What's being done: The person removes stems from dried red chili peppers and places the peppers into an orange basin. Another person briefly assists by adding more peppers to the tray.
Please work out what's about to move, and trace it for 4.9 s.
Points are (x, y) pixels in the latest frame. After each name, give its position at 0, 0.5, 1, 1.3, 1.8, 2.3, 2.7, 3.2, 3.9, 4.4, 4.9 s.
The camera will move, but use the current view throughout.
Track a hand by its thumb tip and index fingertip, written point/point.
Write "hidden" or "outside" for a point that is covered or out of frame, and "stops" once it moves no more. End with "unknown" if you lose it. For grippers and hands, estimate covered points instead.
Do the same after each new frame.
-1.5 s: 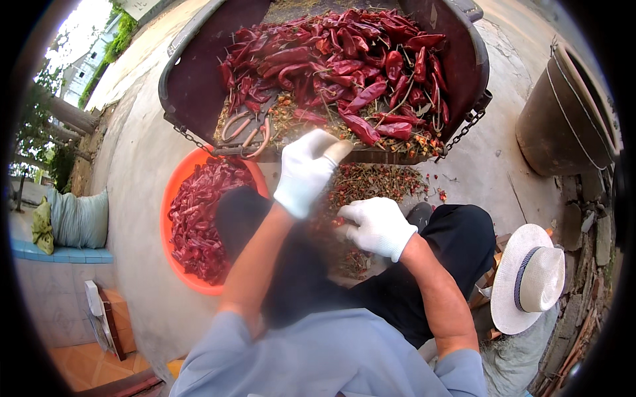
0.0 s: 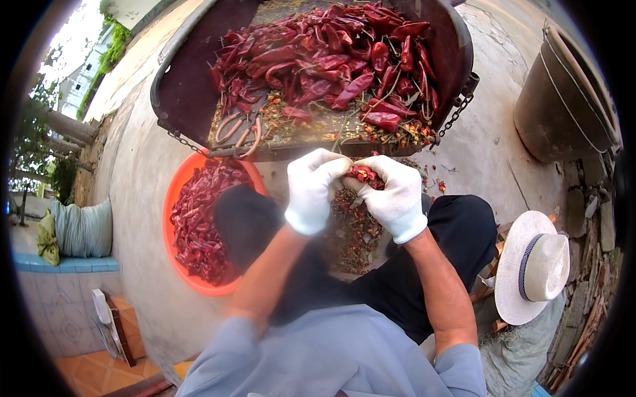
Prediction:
bunch of dried red chili peppers: (364, 177) (381, 177) (390, 160) (374, 157) (371, 174) (368, 189) (368, 175) (362, 157) (355, 180) (347, 216) (360, 186)
short plump dried red chili pepper: (383, 121) (383, 121) (369, 111) hidden hidden hidden hidden hidden hidden hidden hidden
broad dried red chili pepper: (353, 90) (353, 90) (353, 90) (353, 90) (353, 90) (353, 90) (352, 83) (356, 199) hidden hidden hidden
tapered dark red chili pepper: (390, 108) (390, 108) (390, 108) (390, 108) (390, 108) (390, 108) (390, 108) (390, 108) (390, 108) (390, 108) (373, 146)
left hand: (341, 163)/(346, 166) (368, 133)/(361, 138) (363, 116)/(361, 107) (349, 160)/(349, 149) (346, 170)/(350, 160) (323, 114)/(336, 120) (339, 96)/(330, 91) (334, 179)/(343, 165) (333, 169)/(338, 163) (376, 139)/(374, 144) (360, 110)/(351, 107)
right hand: (352, 179)/(355, 166) (361, 185)/(365, 177) (378, 159)/(380, 147) (355, 166)/(368, 137) (349, 182)/(352, 169) (355, 194)/(357, 180) (356, 179)/(359, 165) (351, 162)/(351, 141) (339, 192)/(343, 167) (344, 220)/(343, 210) (348, 194)/(355, 180)

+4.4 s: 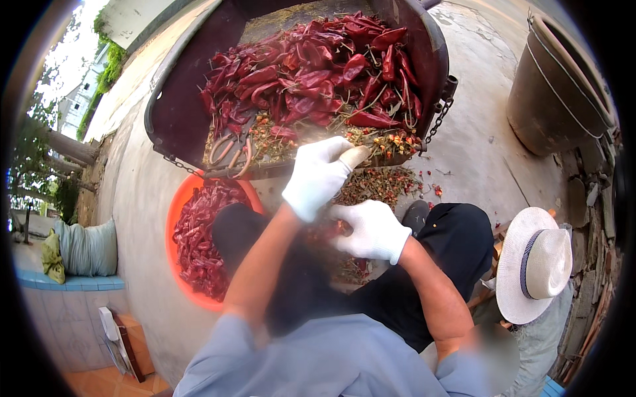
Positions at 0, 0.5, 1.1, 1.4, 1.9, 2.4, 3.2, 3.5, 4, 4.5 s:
bunch of dried red chili peppers: (336, 229) (346, 200) (345, 173) (348, 178) (345, 206) (342, 210) (325, 191) (317, 189) (334, 195) (336, 205)
tapered dark red chili pepper: (373, 120) (357, 159) (335, 213) hidden hidden hidden hidden hidden hidden hidden
small dried red chili pepper: (283, 132) (283, 132) (283, 132) (283, 132) (283, 132) (280, 130) (274, 128) (321, 168) hidden hidden
left hand: (359, 152)/(358, 157) (344, 124)/(336, 121) (318, 183)/(318, 164) (307, 183)/(307, 169) (328, 195)/(331, 190) (287, 138)/(287, 133) (267, 141)/(260, 130) (297, 181)/(300, 164) (307, 182)/(310, 172) (323, 184)/(326, 186)
right hand: (334, 234)/(333, 224) (335, 209)/(342, 194) (326, 183)/(332, 162) (332, 189)/(337, 170) (330, 220)/(324, 209) (339, 216)/(341, 206) (318, 196)/(315, 170) (313, 195)/(309, 155) (323, 201)/(319, 189) (331, 211)/(334, 200)

